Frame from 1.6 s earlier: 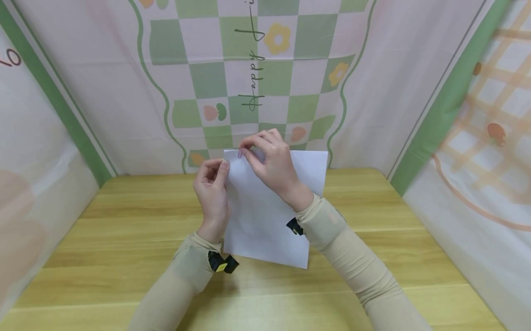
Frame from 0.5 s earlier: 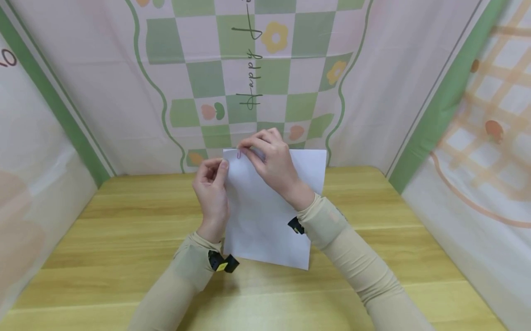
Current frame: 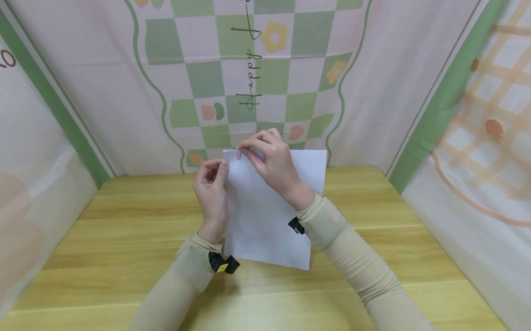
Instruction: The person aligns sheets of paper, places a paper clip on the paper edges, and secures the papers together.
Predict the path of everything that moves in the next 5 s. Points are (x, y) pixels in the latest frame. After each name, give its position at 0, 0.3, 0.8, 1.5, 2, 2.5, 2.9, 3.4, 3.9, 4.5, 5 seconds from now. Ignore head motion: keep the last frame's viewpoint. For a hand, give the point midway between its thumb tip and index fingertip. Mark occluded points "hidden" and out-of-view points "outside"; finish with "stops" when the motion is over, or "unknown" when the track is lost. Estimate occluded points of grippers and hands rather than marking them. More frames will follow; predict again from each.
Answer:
right hand: (251, 149) (252, 147) (266, 145) (286, 146) (299, 144) (309, 144) (314, 145) (316, 150) (314, 161) (309, 169) (309, 175)

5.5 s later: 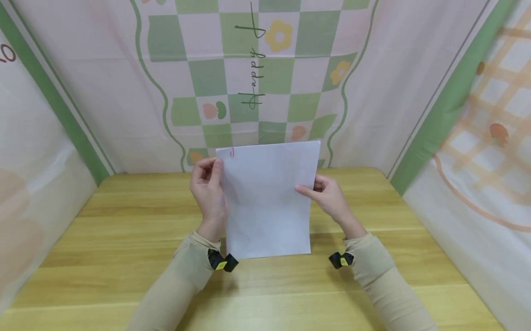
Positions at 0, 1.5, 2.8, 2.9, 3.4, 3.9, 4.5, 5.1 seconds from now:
stack of white paper sheets: (268, 200) (270, 197) (267, 196) (268, 196) (269, 198) (270, 202) (270, 209) (269, 212)
red paper clip: (231, 152) (235, 144) (235, 141) (236, 141) (239, 144) (240, 150) (242, 158) (244, 165)
left hand: (230, 159) (242, 176) (242, 183) (242, 182) (242, 183) (245, 187) (247, 191) (248, 195)
right hand: (309, 184) (309, 178) (307, 177) (307, 177) (307, 179) (306, 182) (305, 188) (303, 193)

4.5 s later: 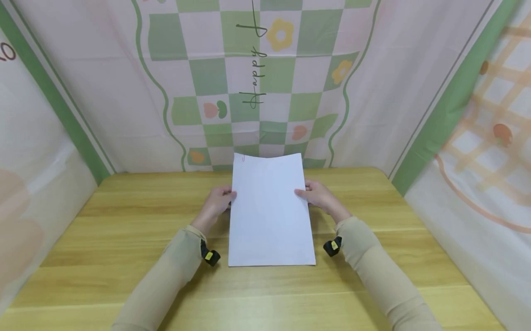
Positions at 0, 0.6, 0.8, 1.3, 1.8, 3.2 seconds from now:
red paper clip: (243, 158) (244, 164) (245, 166) (245, 170) (245, 172) (243, 176)

